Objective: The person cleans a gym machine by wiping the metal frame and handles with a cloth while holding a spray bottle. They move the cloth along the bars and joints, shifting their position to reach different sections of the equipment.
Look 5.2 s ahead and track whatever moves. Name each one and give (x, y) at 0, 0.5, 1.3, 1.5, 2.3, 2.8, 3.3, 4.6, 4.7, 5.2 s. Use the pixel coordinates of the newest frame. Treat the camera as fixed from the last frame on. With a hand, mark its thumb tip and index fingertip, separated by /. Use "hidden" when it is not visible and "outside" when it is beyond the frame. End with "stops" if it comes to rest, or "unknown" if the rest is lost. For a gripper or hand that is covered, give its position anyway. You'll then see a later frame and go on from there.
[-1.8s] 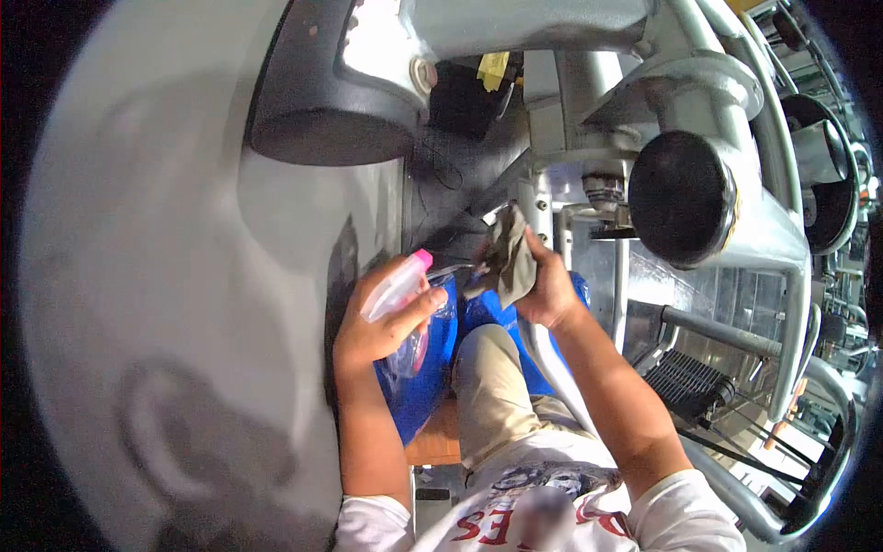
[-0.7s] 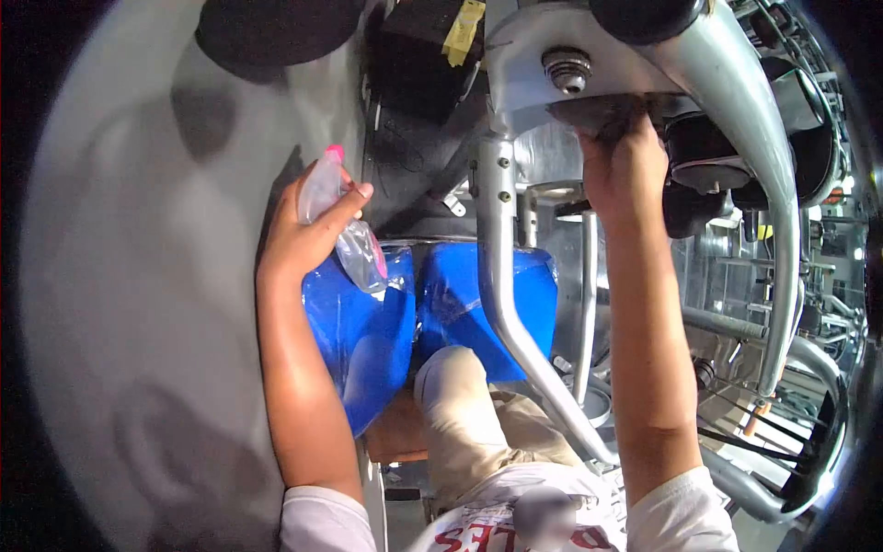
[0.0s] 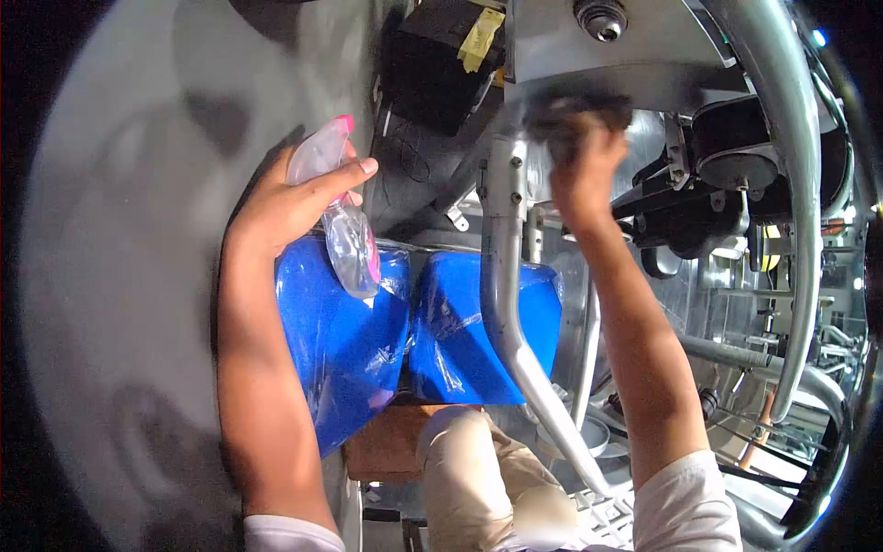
gray-beige cleaning cloth: (573, 117) (574, 94) (519, 144) (649, 122) (656, 98) (682, 100) (580, 129) (494, 151) (550, 130) (506, 150)
right hand: (573, 157)/(576, 115) (536, 122)/(545, 85) (515, 174)/(504, 145) (628, 145)/(676, 117) (616, 101)/(661, 81) (667, 109)/(717, 78) (584, 156)/(618, 112) (514, 175)/(519, 125) (574, 149)/(615, 106) (526, 168)/(544, 113)

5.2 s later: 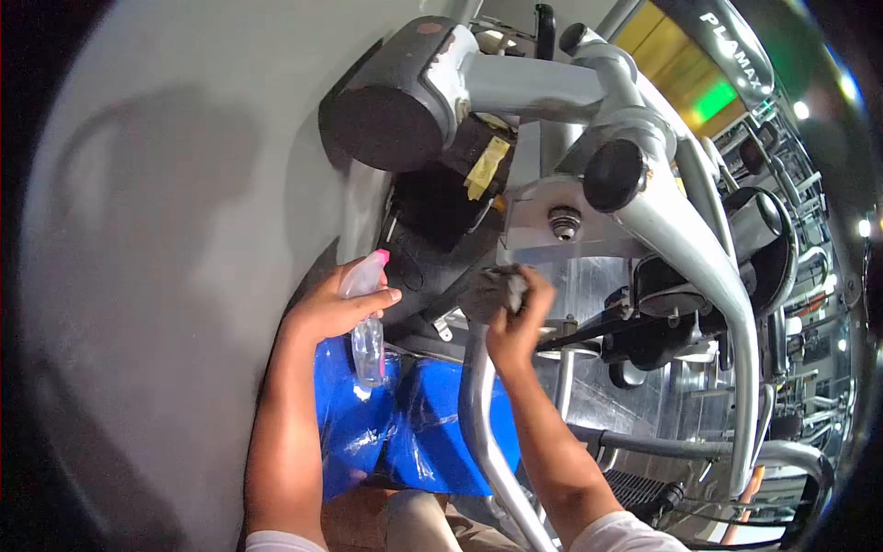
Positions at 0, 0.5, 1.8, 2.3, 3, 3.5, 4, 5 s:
gray-beige cleaning cloth: (494, 293) (530, 239) (552, 273) (556, 262) (520, 261) (576, 263) (710, 151) (744, 299)
left hand: (397, 295)/(386, 267) (398, 295)/(383, 289) (400, 298)/(387, 286) (402, 297)/(388, 290) stops
right hand: (507, 306)/(524, 268) (528, 282)/(510, 271) (555, 307)/(555, 273) (539, 280)/(570, 235) (522, 243)/(550, 245) (560, 248)/(595, 243) (659, 212)/(706, 123) (734, 314)/(755, 292)

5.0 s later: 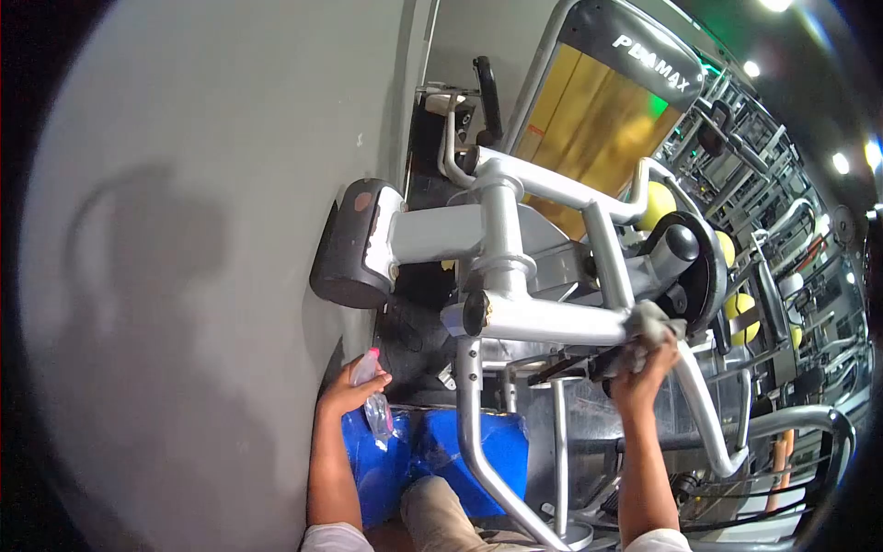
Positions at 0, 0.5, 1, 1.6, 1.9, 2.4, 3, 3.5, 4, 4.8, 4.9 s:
clear spray bottle with pink nozzle: (374, 400) (375, 399) (368, 385) (488, 473) (526, 513) (552, 522) (553, 516) (515, 537) outside outside outside
gray-beige cleaning cloth: (642, 335) (547, 312) (572, 313) (698, 354) (648, 328) (678, 340) (719, 417) (656, 340) (574, 336) (541, 332) (545, 340)
left hand: (389, 377)/(380, 376) (385, 379)/(380, 365) (376, 363)/(370, 361) (513, 450)/(493, 443) (541, 496)/(530, 486) (569, 506)/(558, 500) (568, 497)/(554, 493) (526, 528)/(509, 520) (516, 538)/(508, 539) (460, 548)/(454, 545) (458, 547)/(451, 544)
right hand: (636, 348)/(651, 328) (531, 371)/(540, 346) (559, 376)/(561, 327) (688, 381)/(704, 348) (635, 339)/(657, 305) (671, 367)/(679, 337) (724, 412)/(730, 401) (596, 339)/(624, 295) (587, 341)/(591, 300) (513, 347)/(536, 281) (504, 351)/(505, 296)

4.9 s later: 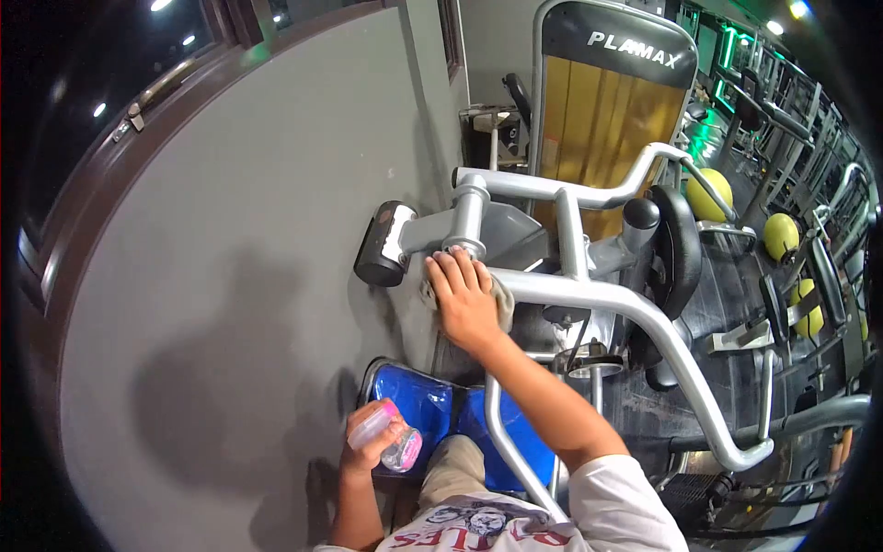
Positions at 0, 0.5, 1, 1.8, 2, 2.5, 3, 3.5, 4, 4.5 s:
clear spray bottle with pink nozzle: (389, 439) (424, 442) (403, 441) (407, 450) (420, 449) (419, 442) (412, 431) (416, 429) (406, 432) (412, 441)
gray-beige cleaning cloth: (472, 290) (646, 314) (497, 276) (567, 307) (643, 292) (556, 275) (565, 277) (567, 277) (572, 274) (580, 274)
left hand: (396, 425)/(397, 428) (435, 429)/(435, 427) (410, 430)/(406, 426) (416, 439)/(413, 432) (429, 436)/(426, 433) (426, 431)/(424, 430) (422, 420)/(421, 420) (424, 417)/(419, 413) (415, 420)/(414, 418) (420, 428)/(418, 422)
right hand: (445, 296)/(434, 260) (637, 343)/(631, 319) (472, 272)/(483, 256) (595, 302)/(593, 273) (684, 259)/(658, 260) (517, 269)/(523, 276) (501, 311)/(517, 280) (502, 283)/(529, 284) (489, 265)/(507, 269) (503, 251)/(519, 274)

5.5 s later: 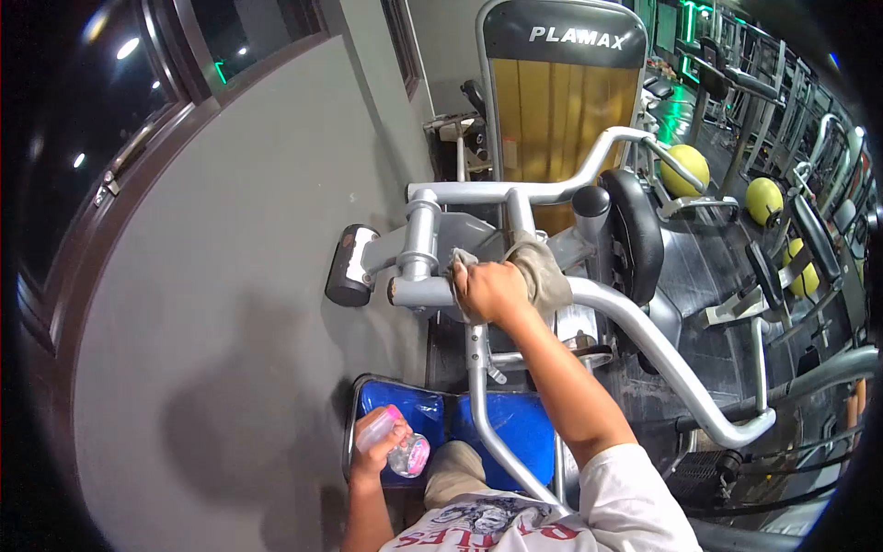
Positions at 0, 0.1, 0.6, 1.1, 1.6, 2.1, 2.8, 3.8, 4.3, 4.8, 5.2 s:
clear spray bottle with pink nozzle: (396, 443) (399, 442) (393, 430) (378, 446) (384, 448) (383, 445) (408, 432) (394, 437) (423, 423) (429, 429) (432, 428)
gray-beige cleaning cloth: (531, 273) (530, 277) (488, 291) (515, 297) (507, 296) (448, 328) (571, 320) (457, 292) (440, 286) (596, 291) (578, 312)
left hand: (401, 429)/(398, 427) (405, 427)/(402, 425) (397, 418)/(394, 416) (382, 430)/(380, 428) (389, 432)/(388, 430) (384, 429)/(382, 428) (414, 417)/(413, 417) (398, 423)/(399, 422) (430, 408)/(430, 407) (439, 416)/(437, 413) (441, 414)/(439, 412)
right hand: (460, 275)/(480, 293) (458, 294)/(467, 287) (472, 323)/(458, 302) (521, 312)/(506, 293) (535, 302)/(492, 278) (466, 311)/(447, 308) (522, 310)/(518, 301) (448, 285)/(481, 282) (428, 303)/(434, 293) (585, 291)/(596, 294) (559, 260)/(571, 265)

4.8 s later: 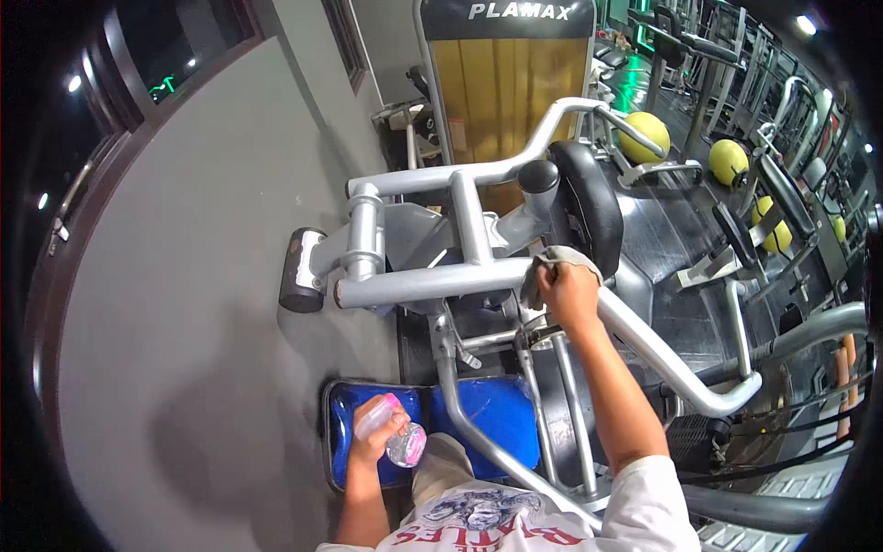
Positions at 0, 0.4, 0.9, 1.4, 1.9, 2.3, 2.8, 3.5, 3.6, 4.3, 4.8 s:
clear spray bottle with pink nozzle: (393, 432) (396, 431) (390, 442) (408, 445) (406, 441) (456, 445) (537, 516) outside outside outside outside
gray-beige cleaning cloth: (552, 270) (535, 294) (531, 291) (633, 345) (616, 324) (619, 350) (701, 409) (672, 382) (698, 404) (663, 383) (695, 401)
left hand: (400, 418)/(399, 414) (402, 416)/(401, 413) (393, 427)/(393, 423) (415, 432)/(414, 426) (411, 426)/(408, 423) (467, 433)/(464, 427) (549, 503)/(541, 496) outside/(545, 548) (551, 551)/(540, 546) outside outside
right hand: (539, 271)/(552, 273) (508, 242)/(522, 245) (533, 240)/(548, 250) (663, 317)/(666, 333) (605, 278)/(612, 288) (662, 323)/(664, 333) (715, 377)/(711, 381) (698, 363)/(693, 366) (727, 379)/(724, 385) (680, 333)/(671, 338) (717, 399)/(719, 391)

